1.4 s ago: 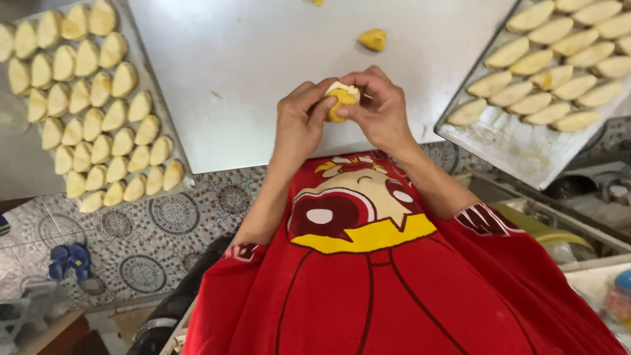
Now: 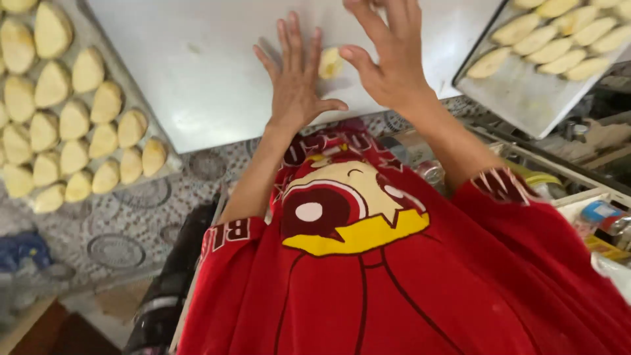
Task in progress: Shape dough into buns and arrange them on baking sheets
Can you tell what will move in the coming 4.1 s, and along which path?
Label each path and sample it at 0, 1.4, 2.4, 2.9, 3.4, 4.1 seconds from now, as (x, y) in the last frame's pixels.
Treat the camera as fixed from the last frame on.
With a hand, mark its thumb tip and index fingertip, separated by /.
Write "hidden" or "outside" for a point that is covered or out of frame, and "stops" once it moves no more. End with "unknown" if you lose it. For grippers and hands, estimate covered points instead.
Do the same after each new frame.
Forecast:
filled oval dough bun: (330, 62) (395, 81) (500, 65) stops
lump of yellow filling: hidden hidden hidden outside outside (344, 58)
small piece of yellow filling: outside outside hidden hidden (421, 50) (412, 71)
left hand: (358, 107)/(317, 31) (386, 113)/(384, 70) outside outside outside (339, 86)/(328, 34)
right hand: (347, 52)/(344, 2) (399, 98)/(415, 73) outside (381, 11)/outside (418, 65)/(415, 41) (407, 77)/(404, 53)

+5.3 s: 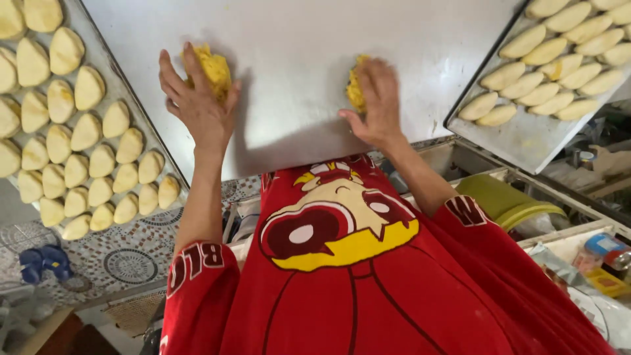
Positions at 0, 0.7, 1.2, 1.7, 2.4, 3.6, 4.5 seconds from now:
lump of yellow filling: (209, 72) (210, 72) (210, 72) (210, 72) (247, 38) hidden outside
log of yellow filling: (359, 85) (354, 58) (358, 82) (350, 26) (370, 97) (356, 92) (356, 92)
small piece of yellow filling: hidden hidden hidden hidden hidden (596, 30) (421, 97)
left hand: (240, 74)/(187, 44) (215, 115)/(190, 107) (343, 115)/(346, 88) (353, 14)/outside (270, 53)/(235, 5) outside (388, 84)/(384, 82)
right hand: (341, 104)/(360, 63) (319, 70)/(327, 30) (344, 126)/(344, 94) unknown

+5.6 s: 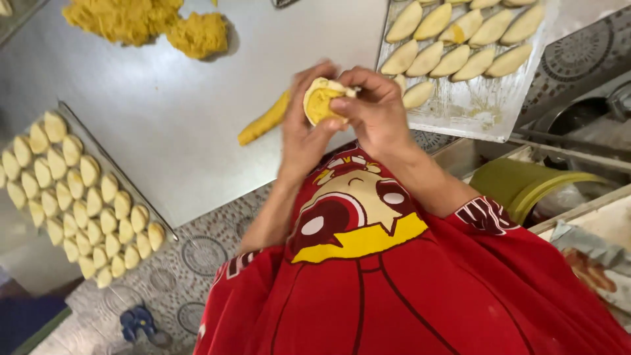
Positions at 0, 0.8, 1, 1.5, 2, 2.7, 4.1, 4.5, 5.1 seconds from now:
filled oval dough bun: (325, 102) (348, 104) (323, 102) (339, 109) (329, 111) (436, 102) stops
log of yellow filling: (264, 120) (264, 120) (264, 120) (264, 120) (264, 120) (275, 130) (266, 53) (258, 60) (258, 60)
small piece of yellow filling: hidden hidden hidden hidden hidden hidden outside (450, 5) (289, 45)
left hand: (343, 119)/(332, 69) (358, 99)/(356, 76) (334, 146)/(300, 94) (324, 133)/(332, 103) (281, 147)/(286, 134) (299, 129)/(291, 111) (299, 34)/outside outside (252, 48)/(250, 37)
right hand: (332, 106)/(337, 86) (349, 87)/(353, 74) (303, 94)/(308, 40) (354, 100)/(327, 94) (306, 90)/(311, 68) (436, 105)/(447, 90) outside (435, 10)/(450, 2) (254, 46)/(258, 38)

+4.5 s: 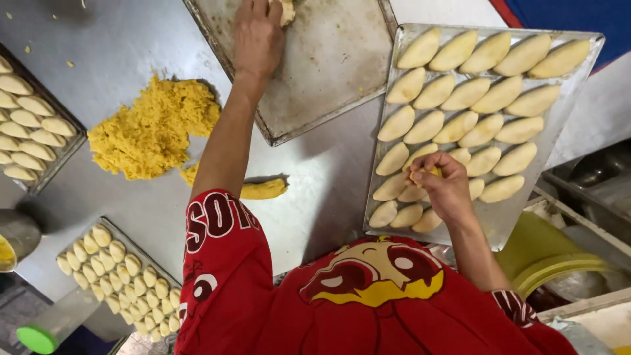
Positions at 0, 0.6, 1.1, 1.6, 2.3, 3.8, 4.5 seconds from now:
filled oval dough bun: hidden (242, 266) (242, 322) (291, 261) (293, 301) hidden (312, 237)
small piece of yellow filling: (426, 175) (270, 282) (262, 325) (313, 273) (296, 300) hidden hidden
left hand: (261, 25)/(273, 2) (243, 258)/(242, 244) (255, 319)/(247, 307) (281, 260)/(289, 256) (289, 294)/(284, 287) (312, 275)/(267, 238) (332, 277)/(311, 243)
right hand: (412, 176)/(426, 173) (242, 281)/(245, 274) (238, 324)/(239, 322) (309, 283)/(304, 264) (291, 314)/(291, 285) unknown

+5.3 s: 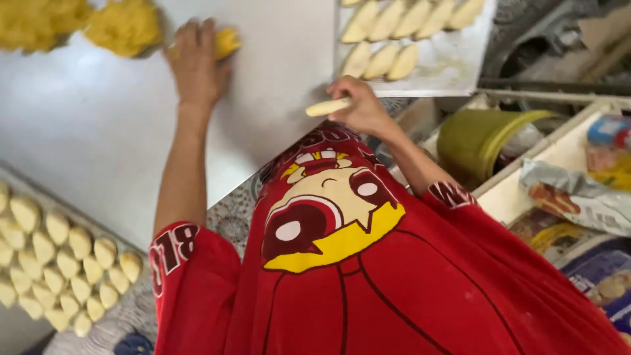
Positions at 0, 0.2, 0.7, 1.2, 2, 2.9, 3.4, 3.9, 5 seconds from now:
filled oval dough bun: (328, 106) (430, 71) (433, 63) (435, 56) stops
filled oval dough bun: hidden hidden hidden hidden outside (210, 139) (242, 141) (261, 117) hidden
log of yellow filling: (209, 44) (217, 47) (255, 109) (268, 104) (210, 41) stops
small piece of yellow filling: hidden hidden hidden hidden outside (242, 130) (248, 146) (263, 122) hidden
left hand: (223, 69)/(213, 28) (234, 52)/(220, 40) (257, 120)/(238, 99) (263, 108)/(255, 93) outside (209, 135)/(218, 134) (239, 139)/(231, 127) (252, 134)/(228, 95) (314, 119)/(252, 57)
right hand: (335, 117)/(339, 103) (424, 79)/(435, 59) (389, 74)/(404, 55) (253, 105)/(254, 80) outside (235, 144)/(230, 110) (242, 146)/(237, 125) (267, 123)/(263, 98) unknown

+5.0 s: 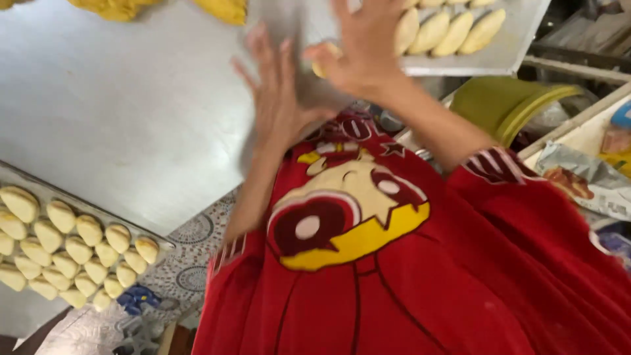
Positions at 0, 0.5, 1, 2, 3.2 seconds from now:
filled oval dough bun: hidden (311, 87) (376, 70) (504, 38) (526, 34)
log of yellow filling: (223, 8) (223, 8) (223, 8) (267, 74) (324, 90)
left hand: (342, 111)/(282, 45) (337, 120)/(296, 76) (349, 162)/(340, 123) (272, 72)/(266, 69) (400, 56)/(405, 49)

